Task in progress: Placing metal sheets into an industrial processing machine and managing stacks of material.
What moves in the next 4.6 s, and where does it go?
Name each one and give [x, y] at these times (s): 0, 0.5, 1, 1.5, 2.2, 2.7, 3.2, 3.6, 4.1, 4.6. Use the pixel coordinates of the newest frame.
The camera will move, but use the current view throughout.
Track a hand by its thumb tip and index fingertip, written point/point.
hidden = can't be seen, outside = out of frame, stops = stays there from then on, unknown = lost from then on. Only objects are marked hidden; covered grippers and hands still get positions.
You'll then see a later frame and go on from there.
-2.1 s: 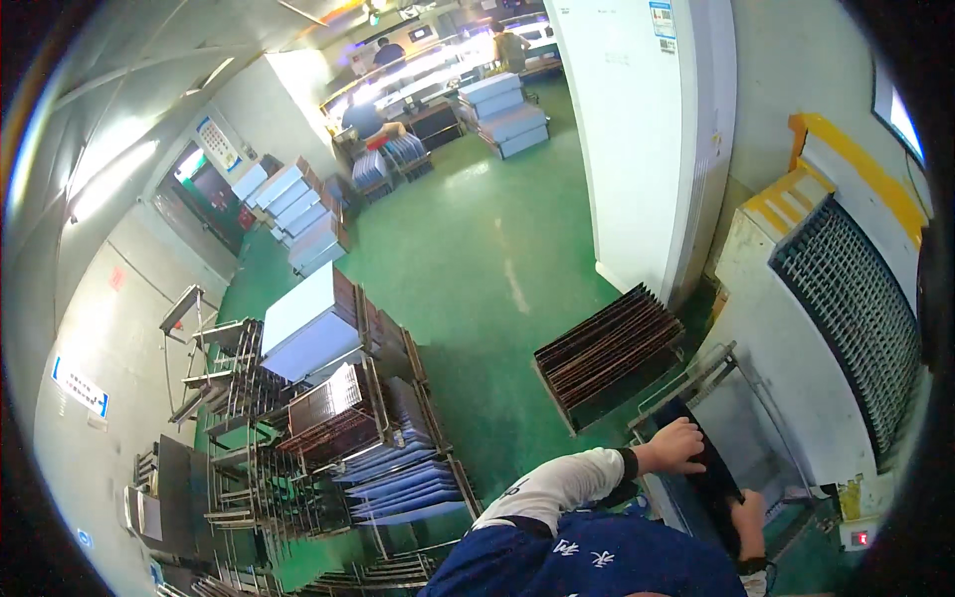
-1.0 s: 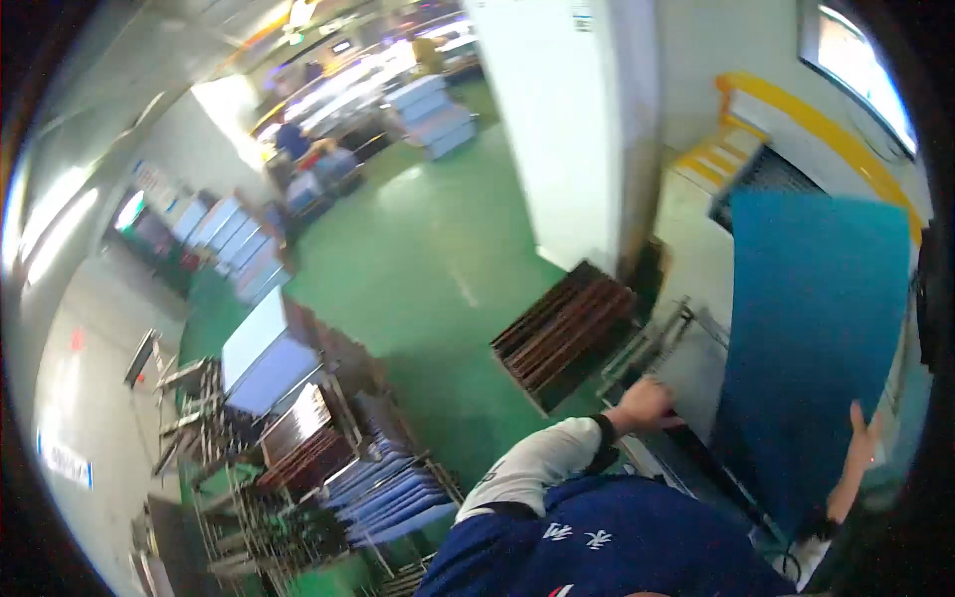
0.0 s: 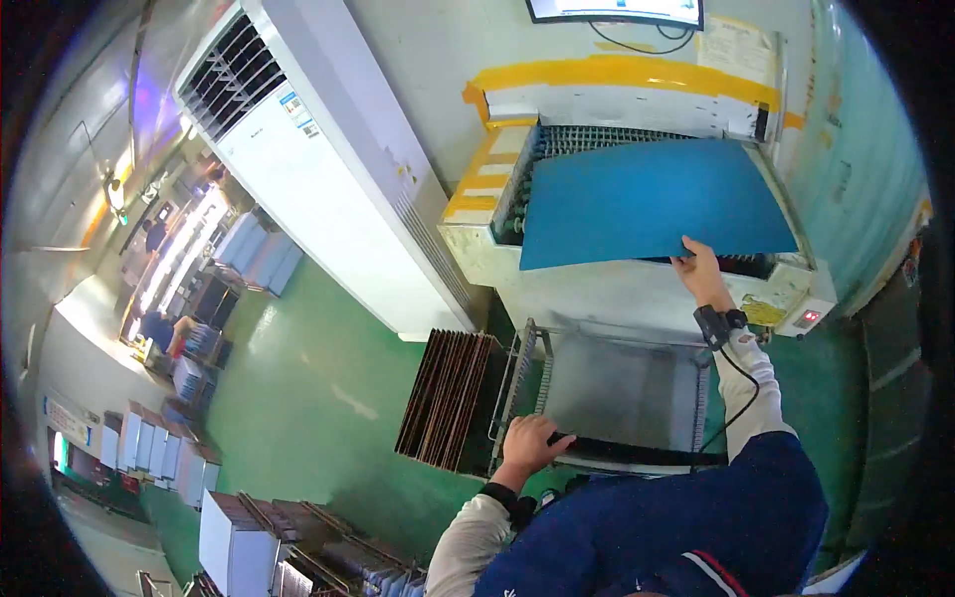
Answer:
blue metal sheet: [654, 201] [638, 182] [638, 170] [638, 155] stops
right hand: [687, 237]/[687, 241] [664, 215]/[659, 219] [626, 229]/[628, 221] [620, 224]/[623, 205] [628, 224]/[633, 207] [624, 395]/[618, 392] [621, 445]/[622, 437] [624, 448]/[629, 444] stops

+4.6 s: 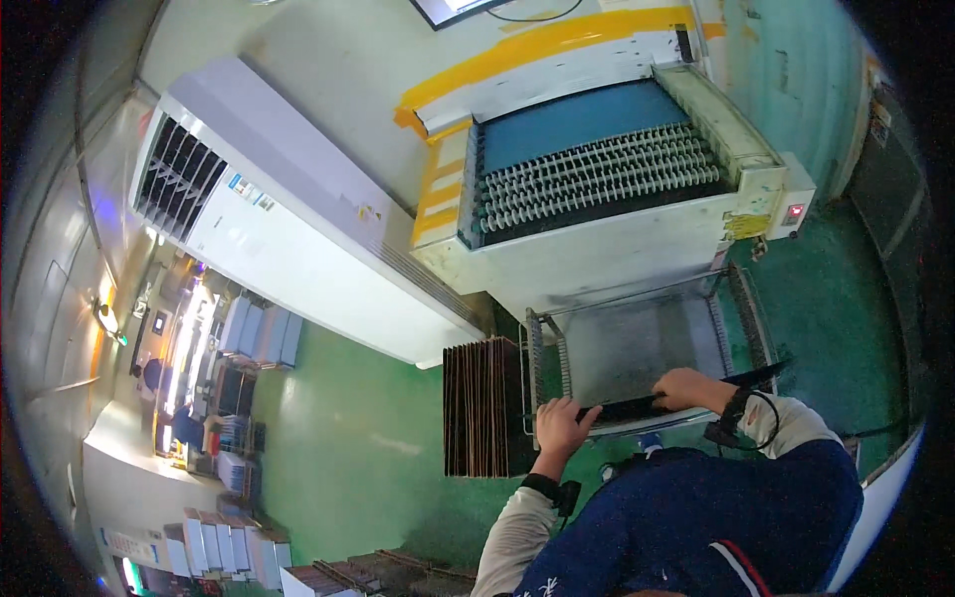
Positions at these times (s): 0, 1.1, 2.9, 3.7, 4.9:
blue metal sheet: [657, 403] [652, 400] [611, 362] [600, 203] [583, 164]
left hand: [598, 408]/[579, 410] [606, 434]/[605, 431] [620, 428]/[612, 424] [616, 423]/[612, 418] [611, 426]/[609, 422]
right hand: [656, 407]/[658, 398] [658, 400]/[661, 392] [703, 322]/[697, 298] [669, 229]/[672, 234] [620, 211]/[612, 222]

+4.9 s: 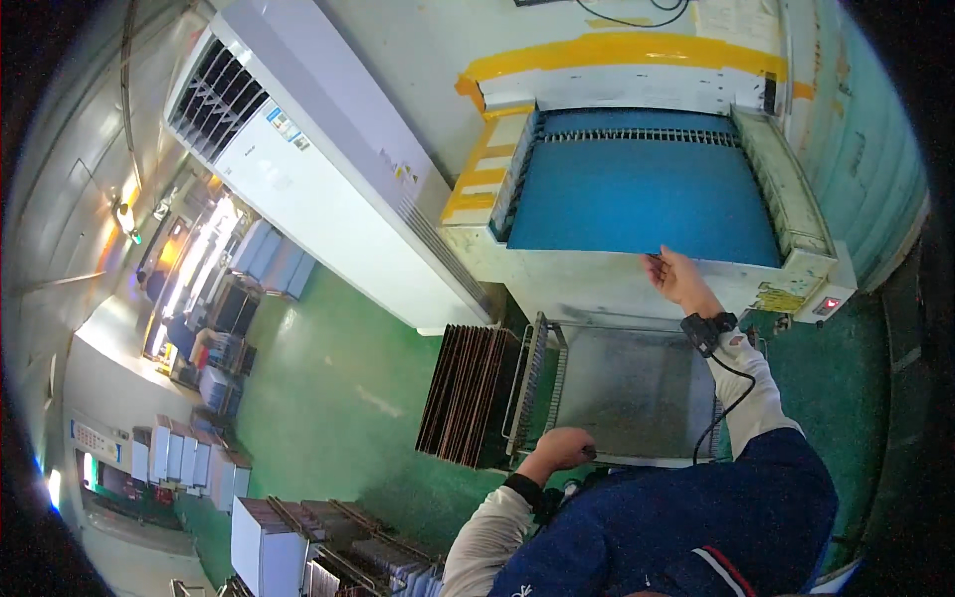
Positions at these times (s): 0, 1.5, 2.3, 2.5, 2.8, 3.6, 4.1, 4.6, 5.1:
right hand: [661, 246]/[651, 253] [621, 459]/[626, 448] [632, 455]/[634, 446] stops

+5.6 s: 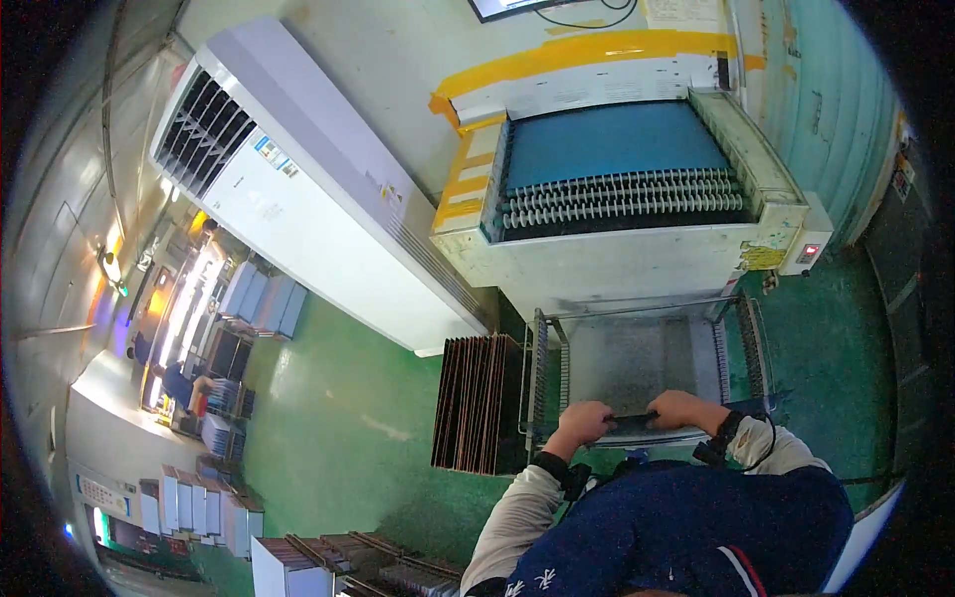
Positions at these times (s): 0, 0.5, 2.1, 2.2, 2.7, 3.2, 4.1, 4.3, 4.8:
blue metal sheet: [645, 422] [645, 422] [640, 298] [653, 244] [624, 248] [638, 220] [617, 210] stops
left hand: [614, 426]/[605, 421] [613, 427]/[605, 423] [525, 386]/[523, 370] [505, 409]/[502, 397] [518, 507]/[521, 508] [521, 514]/[525, 515] [528, 515]/[532, 516] stops
right hand: [649, 429]/[650, 419] [650, 430]/[651, 420] [729, 312]/[732, 288] [742, 278]/[742, 260] [705, 277]/[710, 285] [673, 272]/[677, 278] [651, 256]/[652, 264] stops

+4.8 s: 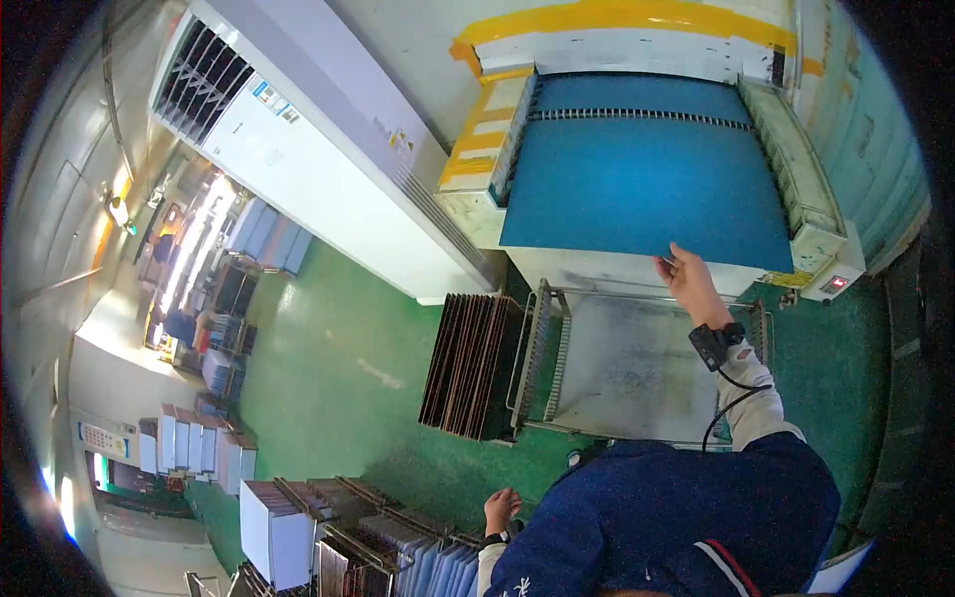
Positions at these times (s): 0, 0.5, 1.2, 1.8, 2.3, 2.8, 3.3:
left hand: [508, 489]/[511, 489] [510, 490]/[514, 492] [510, 474]/[513, 478] [576, 438]/[562, 449] [573, 442]/[583, 450] [580, 446]/[591, 450] [585, 442]/[593, 454]
right hand: [673, 243]/[671, 250] [672, 242]/[670, 246] [672, 230]/[666, 234] [647, 289]/[644, 297] [604, 290]/[608, 295] [611, 283]/[617, 283] [614, 287]/[621, 289]

